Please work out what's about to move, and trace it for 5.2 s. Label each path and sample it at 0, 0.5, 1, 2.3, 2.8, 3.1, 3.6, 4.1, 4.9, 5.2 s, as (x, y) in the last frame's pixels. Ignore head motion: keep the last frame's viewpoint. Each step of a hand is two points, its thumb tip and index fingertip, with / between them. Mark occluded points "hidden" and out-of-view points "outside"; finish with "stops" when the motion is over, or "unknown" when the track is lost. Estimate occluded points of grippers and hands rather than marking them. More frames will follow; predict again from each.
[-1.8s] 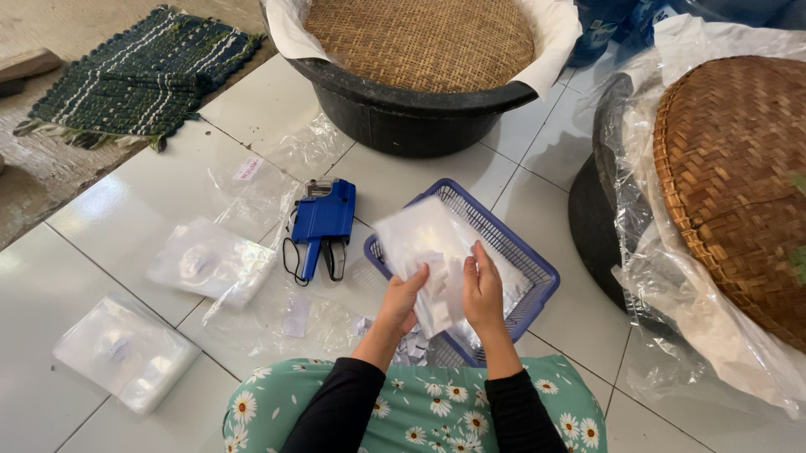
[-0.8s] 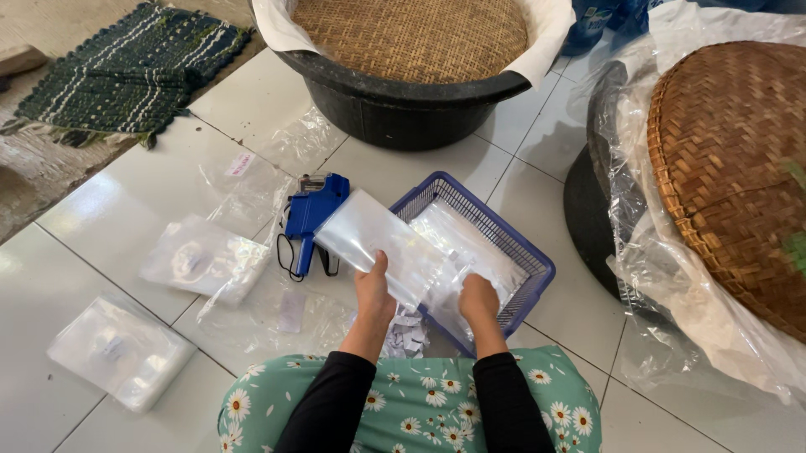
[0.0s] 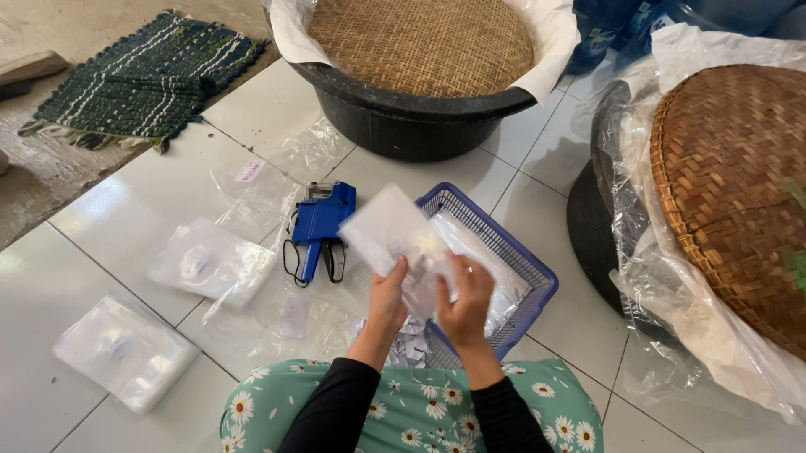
stack of clear plastic bags: (401, 245) (398, 247) (399, 243) (374, 249) (393, 254) (400, 244) (381, 243) (364, 244) (371, 244) (390, 246)
clear plastic bag: hidden hidden hidden (462, 289) (496, 236) (414, 233) hidden hidden hidden hidden
clear plastic bag: hidden hidden hidden hidden hidden hidden hidden (450, 275) (455, 254) (491, 215)
left hand: (403, 256)/(406, 249) (407, 259)/(408, 246) (411, 262)/(412, 248) (386, 262)/(380, 254) (401, 265)/(401, 256) (391, 255)/(406, 249) (390, 257)/(388, 248) (374, 254)/(372, 247) (381, 254)/(380, 245) (399, 257)/(399, 248)
right hand: (437, 277)/(447, 255) (500, 259)/(483, 250) (489, 257)/(454, 258) (443, 350)/(442, 320) (501, 267)/(499, 260) (450, 289)/(437, 282) (467, 285)/(456, 270) (447, 297)/(462, 262) (491, 258)/(493, 251) (528, 255)/(532, 246)

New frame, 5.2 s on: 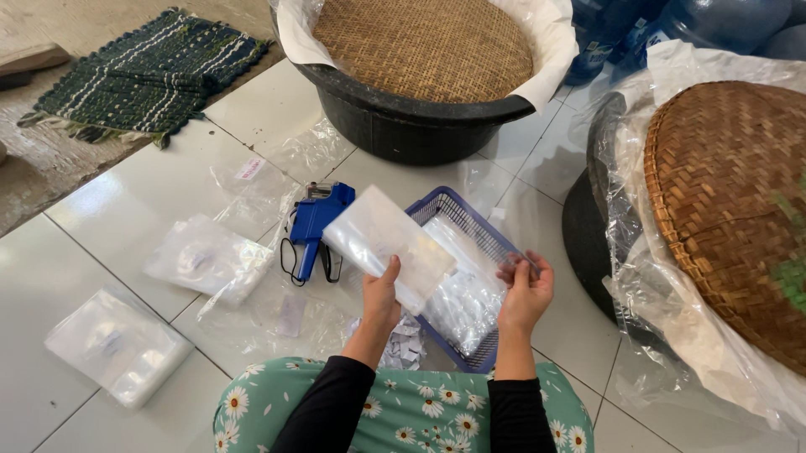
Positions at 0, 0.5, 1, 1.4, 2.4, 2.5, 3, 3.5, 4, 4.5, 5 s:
stack of clear plastic bags: (388, 248) (407, 249) (404, 248) (409, 246) (364, 233) (363, 234) (370, 240) (393, 241) (412, 241) (419, 243) (442, 270)
clear plastic bag: (489, 220) (426, 246) hidden hidden hidden hidden hidden hidden hidden hidden hidden
clear plastic bag: hidden hidden hidden hidden (438, 282) (437, 282) (446, 260) (416, 248) hidden hidden hidden
left hand: (396, 259)/(396, 250) (420, 269)/(416, 256) (414, 265)/(413, 254) (425, 272)/(421, 253) (390, 257)/(386, 247) (388, 258)/(384, 248) (394, 261)/(386, 248) (397, 258)/(405, 251) (419, 263)/(429, 259) (430, 271)/(423, 251) (438, 291)/(430, 268)
right hand: (524, 261)/(527, 251) (467, 265)/(470, 254) (468, 264)/(475, 247) (495, 262)/(462, 250) (438, 319)/(452, 280) (443, 310)/(449, 277) (466, 267)/(467, 249) (413, 287)/(412, 257) (492, 275)/(455, 275) (510, 275)/(484, 262) (464, 272)/(463, 259)

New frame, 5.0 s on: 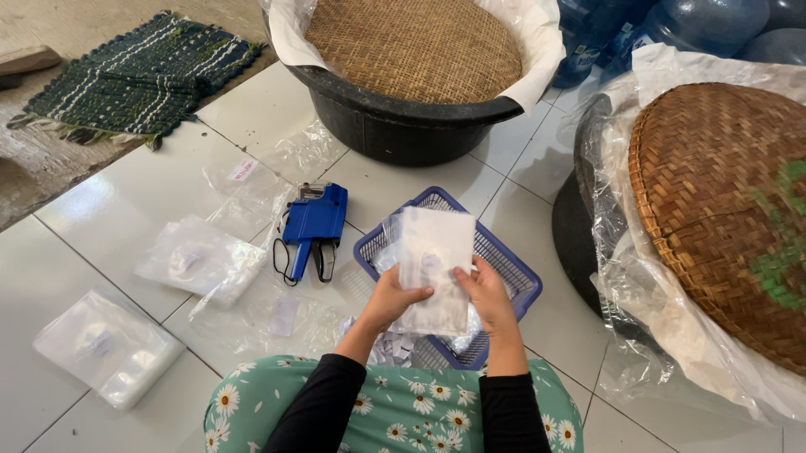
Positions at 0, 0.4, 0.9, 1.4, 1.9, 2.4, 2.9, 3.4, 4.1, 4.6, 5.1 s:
stack of clear plastic bags: (435, 269) (426, 251) (410, 260) (414, 248) (405, 259) (400, 263) (372, 257) (362, 252) (392, 256) (383, 241) (380, 234)
clear plastic bag: hidden hidden hidden hidden hidden hidden (443, 299) (446, 266) (457, 243) (398, 229) hidden
left hand: (430, 290)/(423, 268) (390, 259)/(385, 246) (385, 277)/(377, 264) (389, 278)/(385, 264) (391, 263)/(401, 260) (397, 271)/(403, 266) (378, 270)/(377, 262) (369, 266)/(370, 259) (396, 268)/(398, 259) (386, 262)/(395, 252) (387, 257)/(394, 250)
right hand: (457, 271)/(455, 258) (431, 274)/(443, 253) (409, 276)/(411, 262) (416, 274)/(416, 260) (423, 293)/(417, 280) (444, 283)/(442, 277) (445, 311)/(474, 279) (485, 263)/(484, 256) (482, 259)/(484, 244) (412, 290)/(405, 265) (399, 301)/(398, 271)

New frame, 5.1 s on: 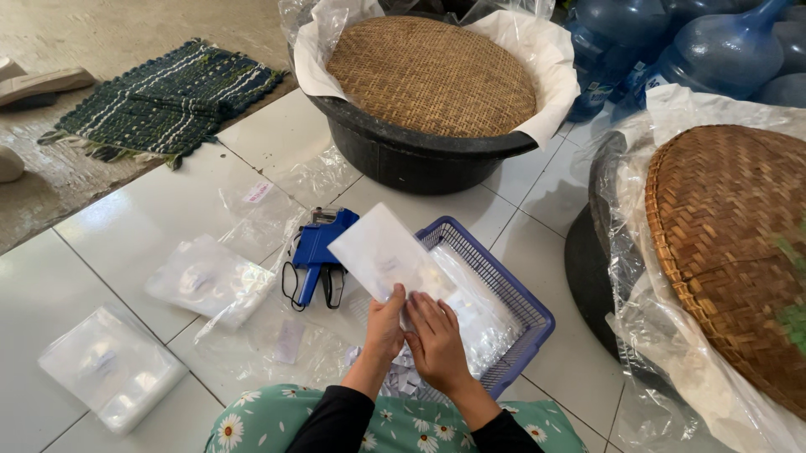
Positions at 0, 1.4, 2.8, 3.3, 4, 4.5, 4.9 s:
stack of clear plastic bags: (390, 262) (400, 272) (429, 283) (417, 285) (426, 277) (363, 265) (371, 269)
left hand: (396, 284)/(403, 277) (409, 294)/(411, 285) (437, 321)/(446, 312) (389, 297)/(423, 288) (438, 310)/(441, 299) (388, 288)/(385, 275) (392, 292)/(385, 277)
right hand: (407, 332)/(408, 300) (471, 297)/(470, 280) (428, 314)/(442, 281) (456, 301)/(465, 283) (495, 299)/(455, 286) (440, 330)/(474, 295) (440, 344)/(485, 307)

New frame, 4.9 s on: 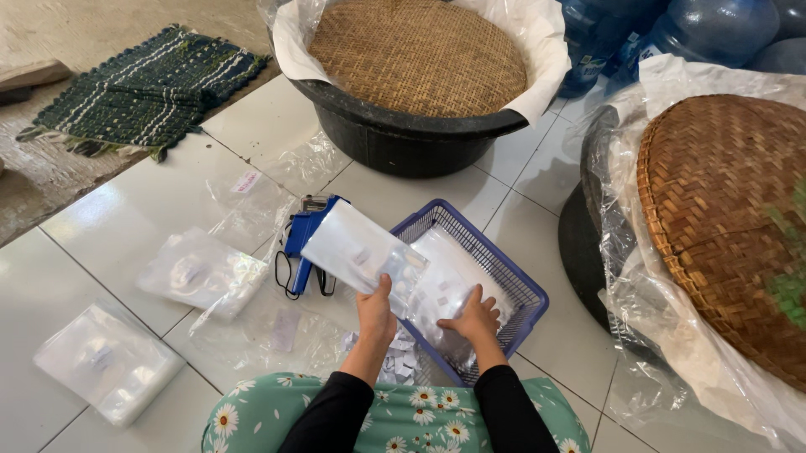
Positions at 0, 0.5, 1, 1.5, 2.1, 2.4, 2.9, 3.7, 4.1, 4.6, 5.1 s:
stack of clear plastic bags: (364, 254) (381, 259) (425, 274) (427, 273) (427, 271) (401, 250) (403, 251) (357, 251) (357, 252) (411, 263) (420, 264)
clear plastic bag: (441, 296) (451, 286) (429, 277) hidden hidden hidden hidden hidden hidden hidden hidden
clear plastic bag: hidden hidden hidden hidden hidden hidden hidden (425, 291) (430, 287) (407, 266) hidden
left hand: (386, 276)/(379, 262) (399, 281)/(398, 272) (427, 295)/(434, 290) (408, 291)/(437, 290) (432, 296)/(436, 289) (415, 281)/(422, 275) (422, 284)/(424, 271) (387, 275)/(379, 262) (387, 275)/(379, 262) (425, 294)/(430, 283) (406, 285)/(431, 280)
right hand: (437, 325)/(481, 288) (482, 269)/(490, 267) (473, 280)/(473, 274) (455, 286)/(460, 262) (451, 284)/(460, 265) (484, 286)/(447, 289) (470, 275)/(440, 268) (422, 327)/(432, 276) (458, 296)/(458, 272) (418, 299)/(430, 269) (451, 286)/(467, 258)

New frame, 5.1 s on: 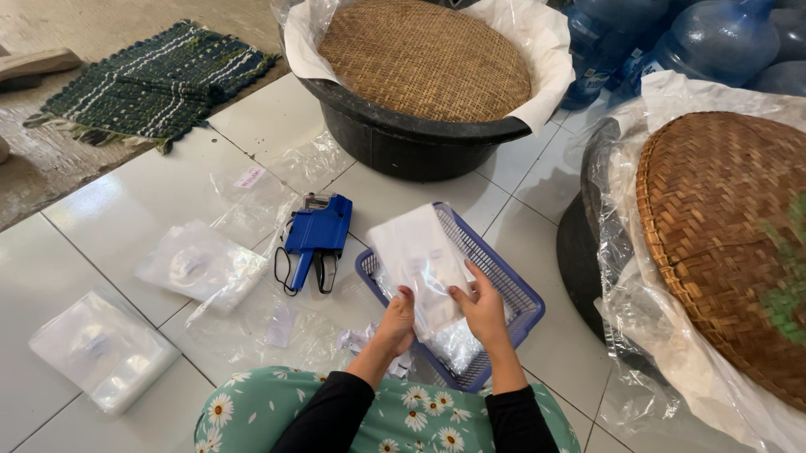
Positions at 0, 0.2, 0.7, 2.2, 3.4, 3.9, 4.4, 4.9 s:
stack of clear plastic bags: (419, 267) (418, 269) (421, 268) (368, 263) (383, 262) (388, 255) (383, 246) (415, 266)
clear plastic bag: hidden hidden hidden (439, 308) (513, 272) (408, 237) hidden hidden
left hand: (405, 287)/(429, 283) (418, 291)/(429, 283) (422, 290)/(415, 275) (366, 271)/(364, 261) (382, 269)/(383, 260) (383, 267)/(391, 260) (385, 262)/(389, 254) (417, 284)/(418, 269)
right hand: (449, 289)/(466, 262) (439, 291)/(460, 258) (437, 295)/(457, 278) (444, 284)/(445, 283) (541, 266)/(551, 252) (412, 297)/(404, 279) (395, 304)/(400, 281) (445, 274)/(460, 253)

